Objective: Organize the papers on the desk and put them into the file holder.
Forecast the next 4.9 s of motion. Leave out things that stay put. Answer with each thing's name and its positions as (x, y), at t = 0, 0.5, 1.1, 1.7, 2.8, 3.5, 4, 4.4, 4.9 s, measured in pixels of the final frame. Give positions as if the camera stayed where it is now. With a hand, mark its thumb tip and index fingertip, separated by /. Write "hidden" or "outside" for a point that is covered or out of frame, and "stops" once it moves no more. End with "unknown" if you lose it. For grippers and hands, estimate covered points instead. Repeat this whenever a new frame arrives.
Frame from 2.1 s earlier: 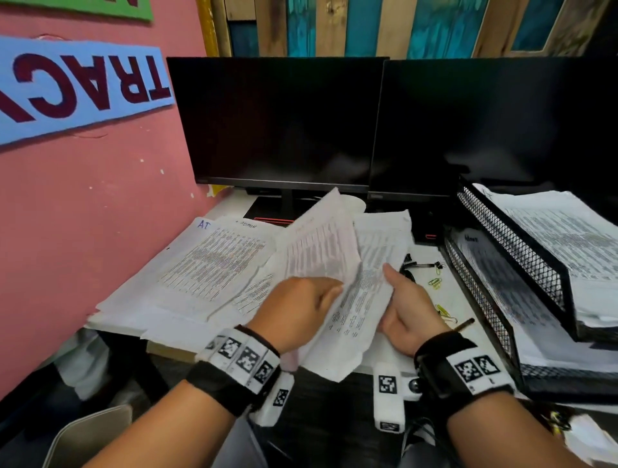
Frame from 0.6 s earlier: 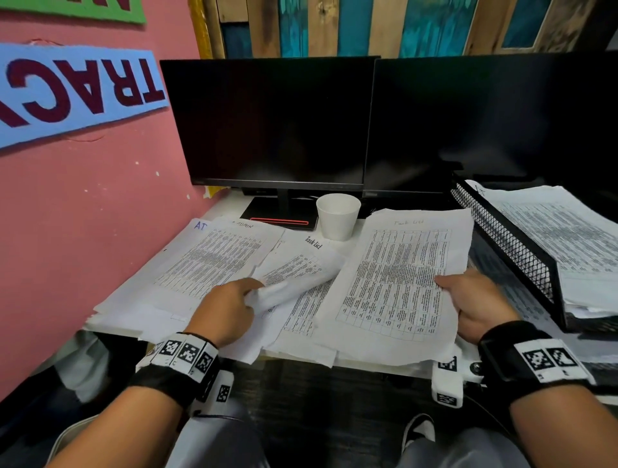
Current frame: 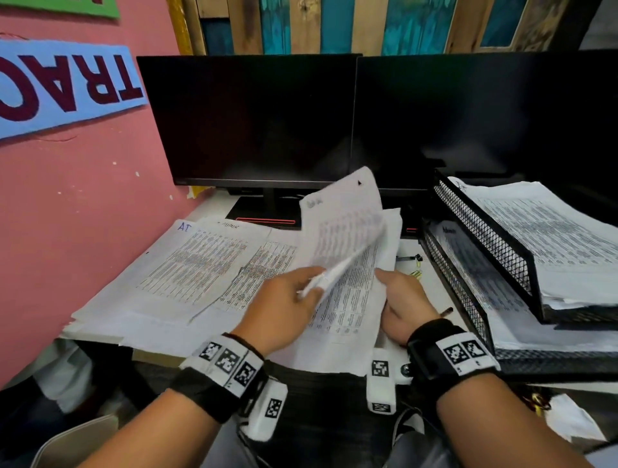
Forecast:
stack of papers labeled I.T: (350, 294) (365, 278) (399, 276) (373, 290) (368, 281) (347, 291) (340, 271) (315, 219) (292, 221)
left hand: (322, 286)/(326, 264) (317, 324)/(331, 311) (290, 313)/(279, 331) (329, 298)/(348, 291) (235, 314)/(244, 318) (307, 275)/(318, 282) (351, 309)/(350, 293) (270, 250)/(269, 238) (248, 230)/(239, 216)
right hand: (372, 271)/(361, 270) (391, 289)/(377, 265) (439, 284)/(430, 274) (389, 275)/(377, 266) (409, 277)/(405, 274) (373, 288)/(363, 280) (368, 282)/(362, 266) (355, 242)/(352, 216) (335, 229)/(357, 197)

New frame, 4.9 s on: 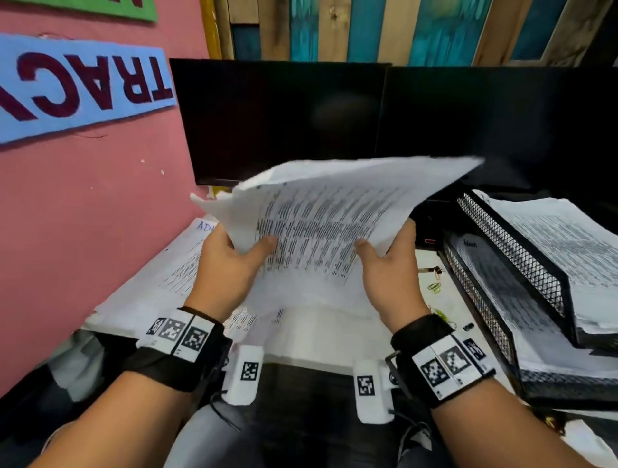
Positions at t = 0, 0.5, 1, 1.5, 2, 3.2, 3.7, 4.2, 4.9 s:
stack of papers labeled I.T: (319, 227) (313, 214) (310, 231) (303, 228) (316, 226) hidden hidden (501, 292) (501, 292)
left hand: (275, 234)/(267, 219) (259, 191)/(270, 194) (276, 237)/(273, 225) (272, 251)/(271, 271) (298, 260)/(305, 266) unknown
right hand: (360, 237)/(384, 206) (377, 217)/(372, 196) (364, 256)/(370, 229) (364, 260)/(379, 238) (386, 275)/(379, 265) unknown

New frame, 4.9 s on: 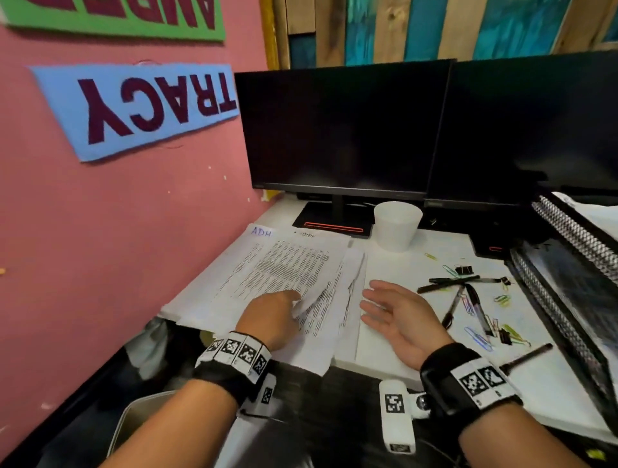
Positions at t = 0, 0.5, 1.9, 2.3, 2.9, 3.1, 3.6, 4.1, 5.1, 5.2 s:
stack of papers labeled ADMIN: (270, 285) (331, 285) (360, 284) (383, 284) (361, 294) (364, 302) (380, 286) (365, 294) (373, 297) (376, 298)
left hand: (291, 319)/(299, 303) (359, 330)/(373, 314) (371, 332)/(395, 309) (294, 332)/(294, 295) (257, 286)/(272, 278) (331, 299)/(347, 283) (332, 304)/(324, 288) (296, 308)/(275, 277) (211, 242)/(216, 253) (244, 256)/(256, 260)
right hand: (374, 294)/(369, 286) (377, 299)/(373, 288) (397, 287)/(386, 286) (422, 297)/(414, 286) (402, 302)/(392, 292) (395, 287)/(396, 286) (406, 301)/(396, 291) (395, 310)/(385, 296) (406, 314)/(395, 301) (403, 311)/(392, 301)

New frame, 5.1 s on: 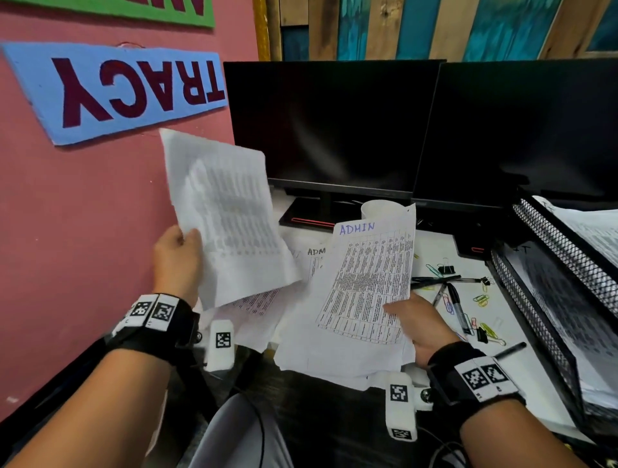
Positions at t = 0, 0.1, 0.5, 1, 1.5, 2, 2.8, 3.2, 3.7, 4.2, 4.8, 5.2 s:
stack of papers labeled ADMIN: (357, 294) (359, 294) (345, 302) (352, 308) (370, 299) (354, 293) (333, 260) (316, 194) (335, 231) (332, 229) (313, 215) (451, 265)
left hand: (193, 234)/(198, 245) (227, 249)/(239, 253) (298, 291)/(306, 287) (304, 306)/(294, 307) (262, 314)/(266, 299) (322, 281)/(308, 308) (291, 278)/(275, 265) (292, 235)/(291, 223) (299, 253)/(296, 227) (305, 249)/(304, 243) (311, 262)/(315, 257) (291, 278)/(297, 284)
right hand: (388, 311)/(378, 298) (384, 308)/(375, 298) (382, 281)/(371, 292) (385, 312)/(374, 296) (410, 312)/(398, 290) (388, 297)/(377, 286) (378, 283)/(371, 262) (389, 242)/(384, 223) (379, 259)/(388, 225) (370, 262)/(377, 235) (383, 278)/(374, 267) (508, 339)/(497, 321)

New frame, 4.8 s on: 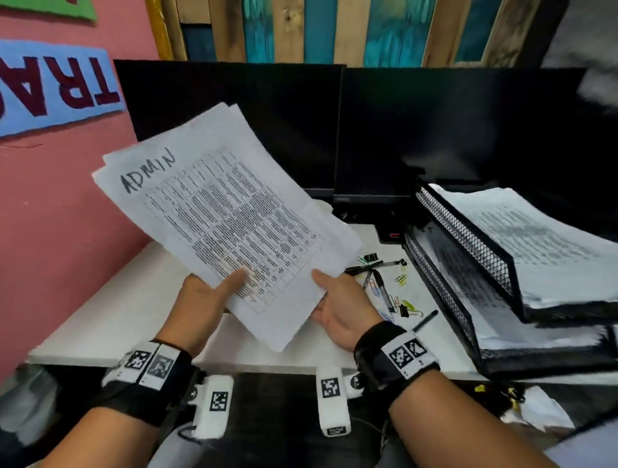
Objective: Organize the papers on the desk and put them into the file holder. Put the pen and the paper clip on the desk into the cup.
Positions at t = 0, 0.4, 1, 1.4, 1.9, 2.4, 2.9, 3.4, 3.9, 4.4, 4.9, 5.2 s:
stack of papers labeled ADMIN: (232, 222) (367, 255) hidden hidden hidden (459, 281) stops
white cup: (324, 206) (324, 206) (324, 206) (324, 206) (324, 206) (324, 206) (308, 221) (292, 243) (291, 303) (307, 294) (310, 290) (297, 287)
black ballpoint pen: (424, 321) (424, 321) (424, 321) (424, 321) (424, 321) (424, 321) hidden hidden hidden (408, 339) (374, 269) (357, 259)
black ballpoint pen: (367, 281) (367, 281) (367, 281) (367, 281) (367, 281) (367, 281) (367, 281) (367, 281) (367, 281) (367, 281) (367, 281) (361, 304)
left hand: (239, 270)/(243, 264) (221, 290)/(229, 296) unknown
right hand: (313, 275)/(303, 265) (423, 311)/(413, 297) unknown

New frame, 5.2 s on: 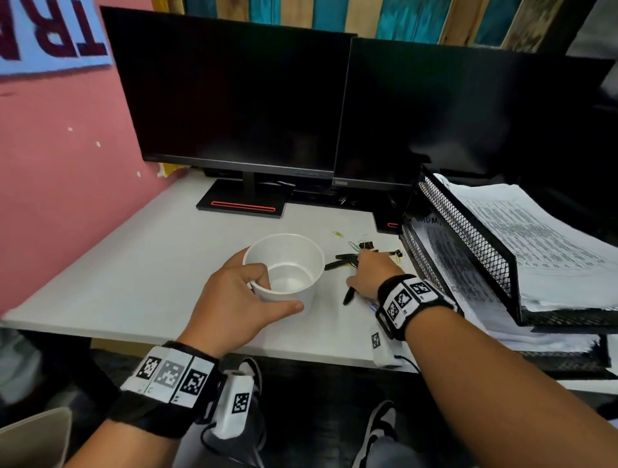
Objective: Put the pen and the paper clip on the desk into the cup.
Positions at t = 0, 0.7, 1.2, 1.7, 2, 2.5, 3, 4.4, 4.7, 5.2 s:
white cup: (284, 270) (288, 282) (283, 279) (276, 281) (268, 276) (261, 275) (280, 276) (275, 274) (288, 282) (296, 285)
black ballpoint pen: (350, 245) (305, 213) (300, 265) (282, 267) (274, 263) (268, 262) (283, 271) (280, 262) (290, 267) (297, 269)
black ballpoint pen: (351, 292) (307, 223) (291, 267) (272, 265) (263, 261) (256, 259) (274, 268) (269, 257) (283, 264) (292, 267)
black and gray marker: hidden hidden hidden (362, 264) (332, 236) (327, 203) (288, 247) (288, 261) (300, 271) (311, 270)
black ballpoint pen: (338, 263) (338, 263) (338, 263) (338, 263) (338, 263) (319, 201) (278, 218) (283, 264) (293, 269) (304, 268)
black ballpoint pen: (362, 255) (362, 255) (362, 255) (362, 255) (362, 255) (362, 255) hidden (315, 188) (299, 248) (320, 272)
left hand: (299, 308)/(262, 300) (301, 320)/(275, 310) (295, 319)/(259, 307) (289, 320)/(256, 309) (281, 314)/(244, 305) (274, 312)/(237, 303) (294, 311)/(260, 303) (288, 313)/(266, 301) (301, 321)/(271, 309) (307, 325)/(267, 315)
right hand: (357, 277)/(361, 270) (302, 222)/(289, 209) (356, 221)/(340, 219) (377, 273)/(374, 261) (342, 248)/(334, 247) (321, 210)/(321, 216) (279, 220)/(264, 204) (330, 169)/(328, 164) (309, 231)/(309, 217) (400, 284)/(389, 276)

